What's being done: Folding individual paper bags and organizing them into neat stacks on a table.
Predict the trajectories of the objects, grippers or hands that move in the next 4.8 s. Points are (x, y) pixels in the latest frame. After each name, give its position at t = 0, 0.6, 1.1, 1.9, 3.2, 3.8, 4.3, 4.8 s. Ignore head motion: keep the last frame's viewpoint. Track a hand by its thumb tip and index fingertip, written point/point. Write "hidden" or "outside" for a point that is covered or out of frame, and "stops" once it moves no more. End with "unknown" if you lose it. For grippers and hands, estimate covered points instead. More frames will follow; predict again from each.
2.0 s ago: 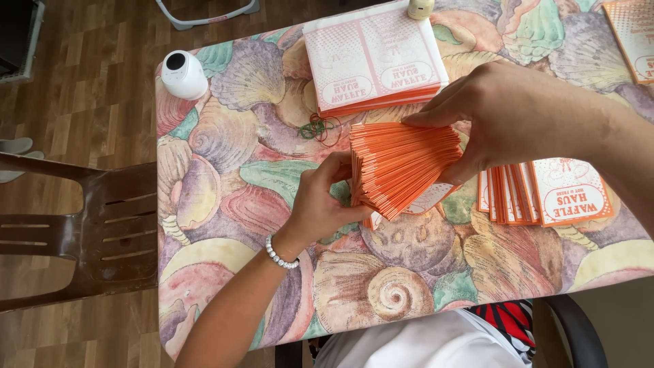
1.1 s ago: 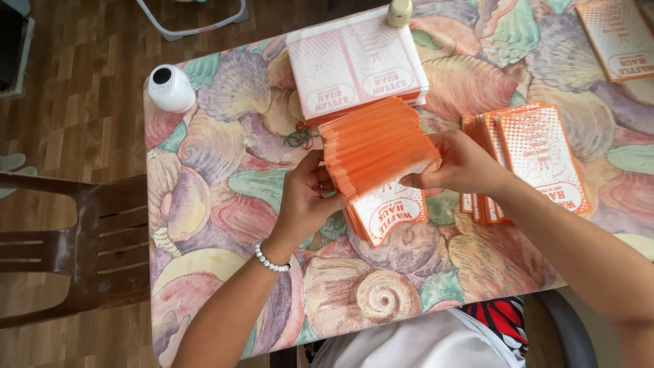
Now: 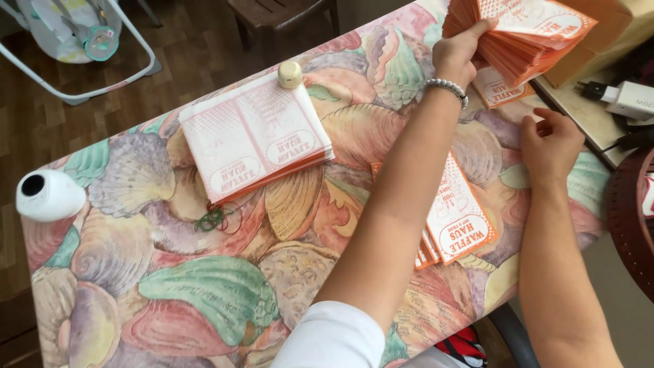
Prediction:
thick stack of orange paper bags: (521, 33) (507, 51) (515, 52) (509, 49) (546, 42) (573, 100) (602, 102) (568, 92)
fanned stack of orange paper bags: hidden hidden hidden hidden (482, 56) (511, 50) stops
left hand: (498, 21)/(479, 32) (490, 52)/(464, 56) (512, 29)/(454, 56) (514, 31)/(464, 61) (491, 27)/(470, 53) (538, 93)/(528, 76) (553, 109)/(530, 106) (526, 76)/(475, 100)
right hand: (532, 117)/(534, 111) (502, 114)/(516, 99) (526, 84)/(533, 86) (549, 66)/(542, 67) (551, 58)/(561, 52) (581, 112)/(592, 100) (608, 125)/(583, 110) (578, 101)/(578, 81)

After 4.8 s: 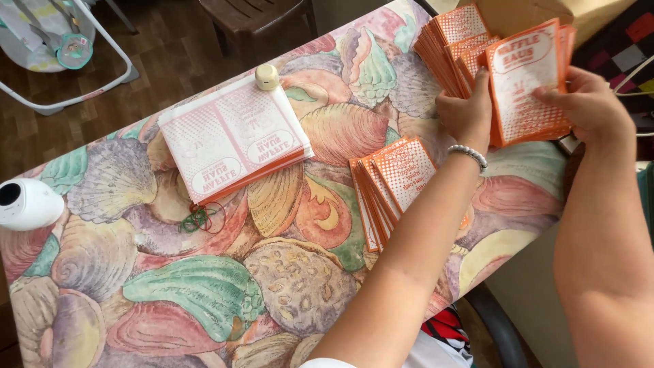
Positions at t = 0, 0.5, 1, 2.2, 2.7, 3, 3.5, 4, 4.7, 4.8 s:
thick stack of orange paper bags: (526, 84) (510, 91) (543, 69) (526, 91) (500, 85) (515, 92) (517, 37) (547, 61) (579, 104) (582, 104)
fanned stack of orange paper bags: (455, 46) (455, 46) (455, 46) (455, 46) (455, 46) (455, 46) (465, 37) (466, 30) (482, 28) (483, 27)
left hand: (486, 69)/(445, 94) (501, 96)/(462, 91) (511, 89)/(504, 86) (515, 108)/(499, 103) (512, 87)/(488, 87) (509, 68)/(481, 93) (454, 55)/(457, 73) (471, 62)/(447, 69) (484, 60)/(449, 60) (484, 58)/(448, 59)
right hand: (536, 91)/(536, 74) (517, 97)/(520, 83) (532, 96)/(550, 64) (596, 91)/(523, 67) (532, 111)/(526, 99) (538, 118)/(539, 118) (534, 51)/(533, 53) (571, 88)/(571, 80) (615, 138)/(620, 116) (616, 139)/(621, 116)

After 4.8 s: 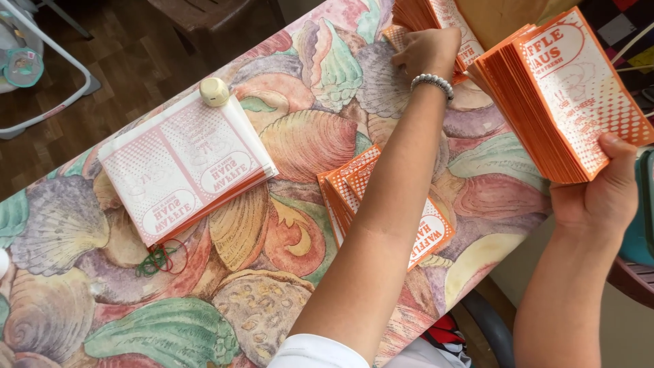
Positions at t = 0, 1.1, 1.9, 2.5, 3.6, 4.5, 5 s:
thick stack of orange paper bags: (564, 94) (436, 57) (466, 47) (464, 44) (468, 46) (470, 49) (456, 72)
fanned stack of orange paper bags: (439, 22) (488, 22) (477, 38) hidden hidden hidden hidden
left hand: (454, 44)/(416, 47) (485, 32)/(469, 29) (461, 52)/(446, 49) (469, 32)/(420, 63) (450, 30)/(417, 52) (442, 23)/(424, 55) (430, 38)/(413, 26)
right hand: (603, 135)/(608, 104) (490, 68)/(481, 66) (504, 64)/(492, 72) (504, 48)/(518, 53) (542, 47)/(489, 51) (530, 49)/(498, 86) (509, 90)/(496, 98)

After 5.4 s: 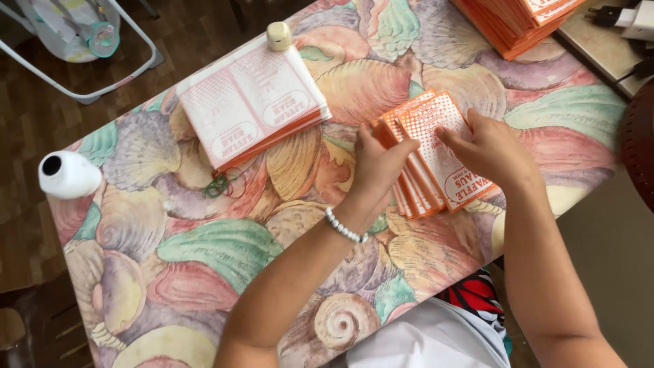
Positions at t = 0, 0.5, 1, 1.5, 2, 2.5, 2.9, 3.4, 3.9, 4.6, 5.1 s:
thinner stack of orange paper bags: (434, 153) (433, 134) (449, 123) (441, 136) (436, 142) (444, 153) (450, 137) (422, 139) (409, 113) (451, 95) (424, 82)
left hand: (416, 137)/(358, 121) (418, 135)/(402, 94) (431, 157)/(411, 136) (432, 159)/(404, 149) (432, 153)/(401, 89) (431, 138)/(432, 110) (454, 152)/(425, 100) (392, 103)/(386, 100) (377, 111)/(368, 97) (432, 132)/(415, 131) (418, 87)/(409, 92)
right hand: (438, 127)/(470, 146) (433, 119)/(437, 104) (457, 153)/(466, 102) (486, 103)/(471, 80) (492, 108)/(476, 104) (484, 122)/(487, 80) (485, 113)/(485, 100) (455, 145)/(446, 109) (445, 140)/(445, 129) (456, 144)/(449, 115) (457, 101)/(452, 88)

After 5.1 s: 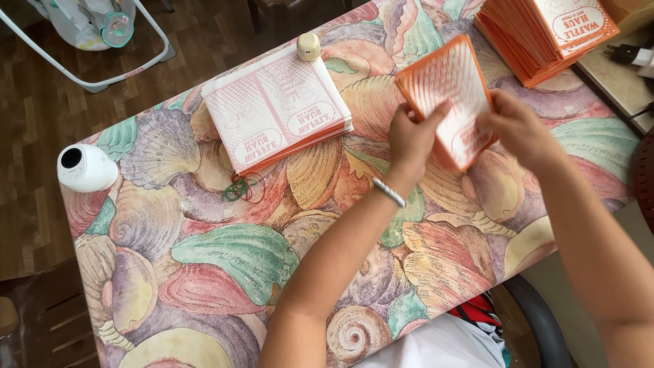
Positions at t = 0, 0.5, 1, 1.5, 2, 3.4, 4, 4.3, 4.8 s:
thinner stack of orange paper bags: (448, 102) (476, 58) (477, 56) (447, 51) stops
left hand: (445, 109)/(433, 112) (455, 68)/(447, 63) (458, 66)/(447, 60) (428, 95)/(421, 93) (247, 172)/(236, 151) (235, 154)/(226, 151) (235, 157)/(236, 154) (236, 156)/(229, 155) (228, 162)/(208, 157)
right hand: (480, 124)/(474, 110) (524, 99)/(533, 87) (530, 112)/(523, 97) (539, 105)/(536, 91) (274, 158)/(255, 136) (262, 148)/(260, 147) (264, 148)/(262, 139) (264, 147)/(259, 145) (259, 140)/(268, 146)

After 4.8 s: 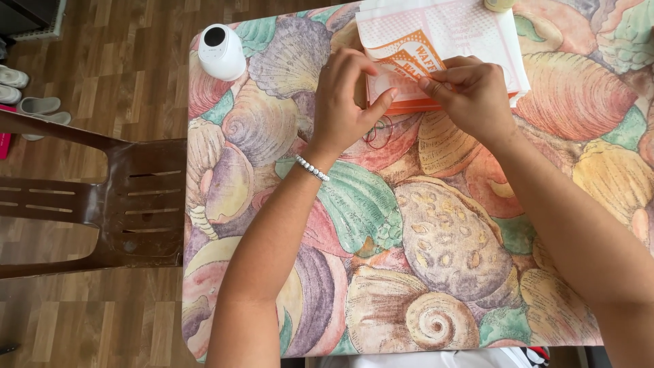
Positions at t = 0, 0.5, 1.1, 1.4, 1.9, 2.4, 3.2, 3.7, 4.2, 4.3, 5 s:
unfolded white printed paper sheets: (439, 49) (436, 41) (439, 52) (421, 32) (340, 78) (417, 151) (465, 132) stops
small cream bottle: (499, 4) (499, 4) (496, 4) outside (485, 5) stops
left hand: (396, 88)/(375, 75) (376, 73)/(380, 74) (385, 52)/(381, 49) (367, 26)/(365, 18) (301, 94)/(301, 80) (367, 140)/(369, 116) (383, 146)/(386, 123) (374, 145)/(377, 128) (379, 145)/(378, 148) (381, 145)/(382, 140) (376, 145)/(376, 154)
right hand: (421, 79)/(424, 89) (421, 88)/(433, 60) (487, 9)/outside outside (486, 29)/outside (504, 198)/(432, 117) (536, 151)/(579, 86) (522, 153)/(547, 109) (525, 148)/(565, 96) stops

